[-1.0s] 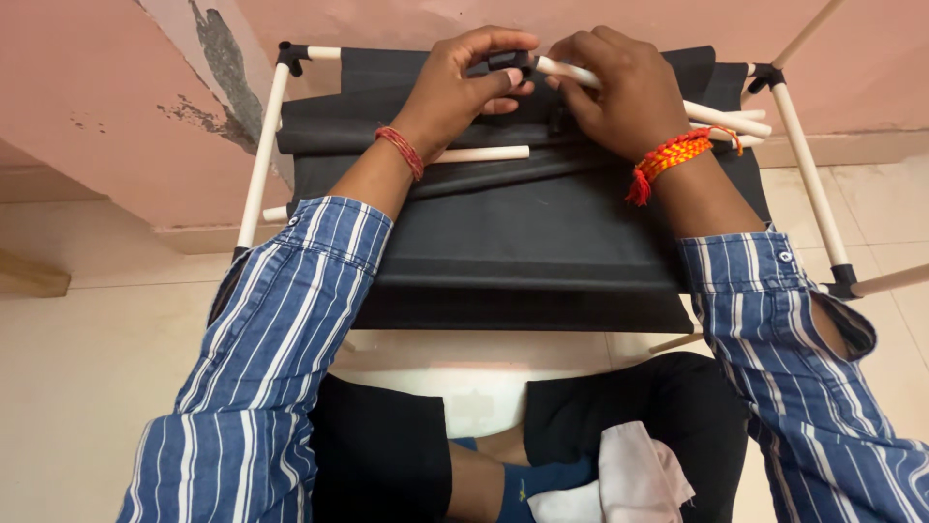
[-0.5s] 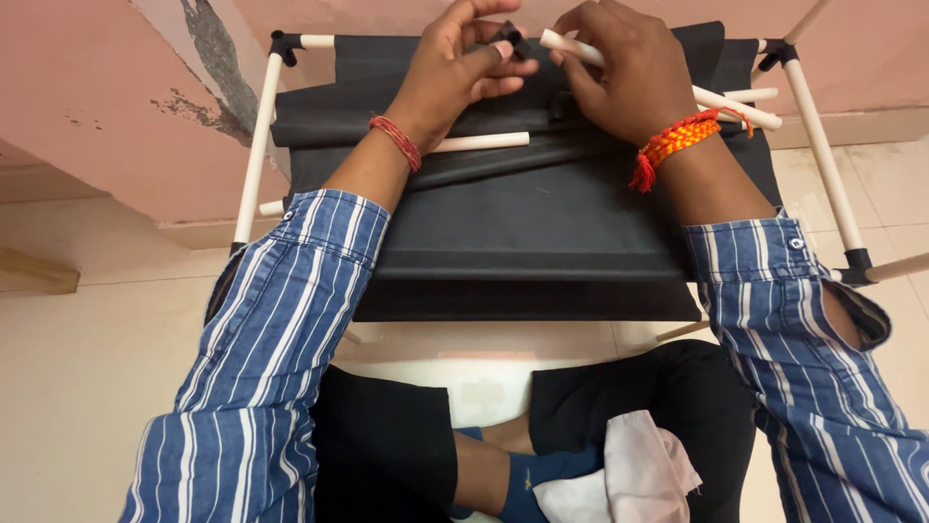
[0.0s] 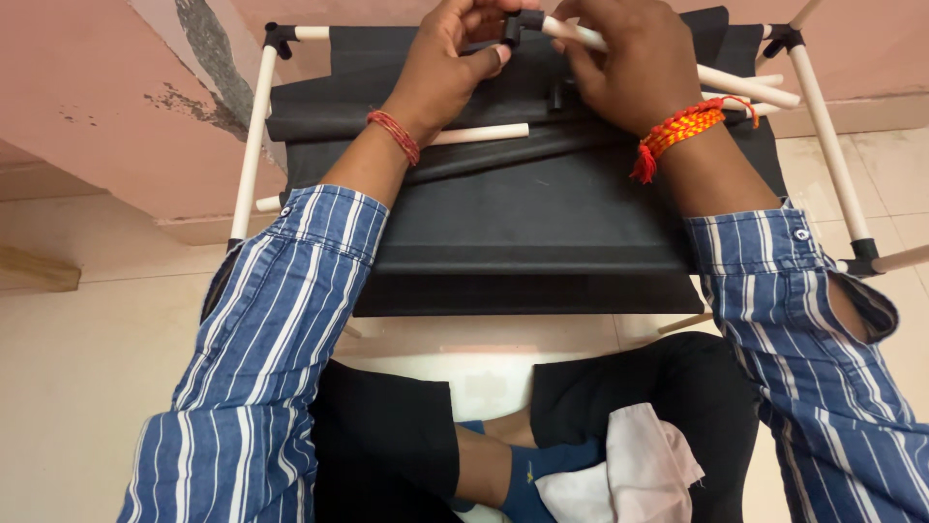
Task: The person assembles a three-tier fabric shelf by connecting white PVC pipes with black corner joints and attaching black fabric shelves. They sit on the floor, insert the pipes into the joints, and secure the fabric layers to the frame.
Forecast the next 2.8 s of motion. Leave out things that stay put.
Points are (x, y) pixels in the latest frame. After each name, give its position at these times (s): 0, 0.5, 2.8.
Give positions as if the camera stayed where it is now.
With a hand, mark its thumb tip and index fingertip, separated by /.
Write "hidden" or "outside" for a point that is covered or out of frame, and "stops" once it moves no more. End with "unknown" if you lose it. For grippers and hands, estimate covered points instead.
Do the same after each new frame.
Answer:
white PVC pipe: (671, 64) (673, 65) (694, 74)
left hand: (507, 53)/(516, 7) (505, 55)/(502, 7) (522, 54)/(522, 50)
right hand: (567, 38)/(572, 29) (571, 41)/(575, 28) (586, 50)/(578, 45)

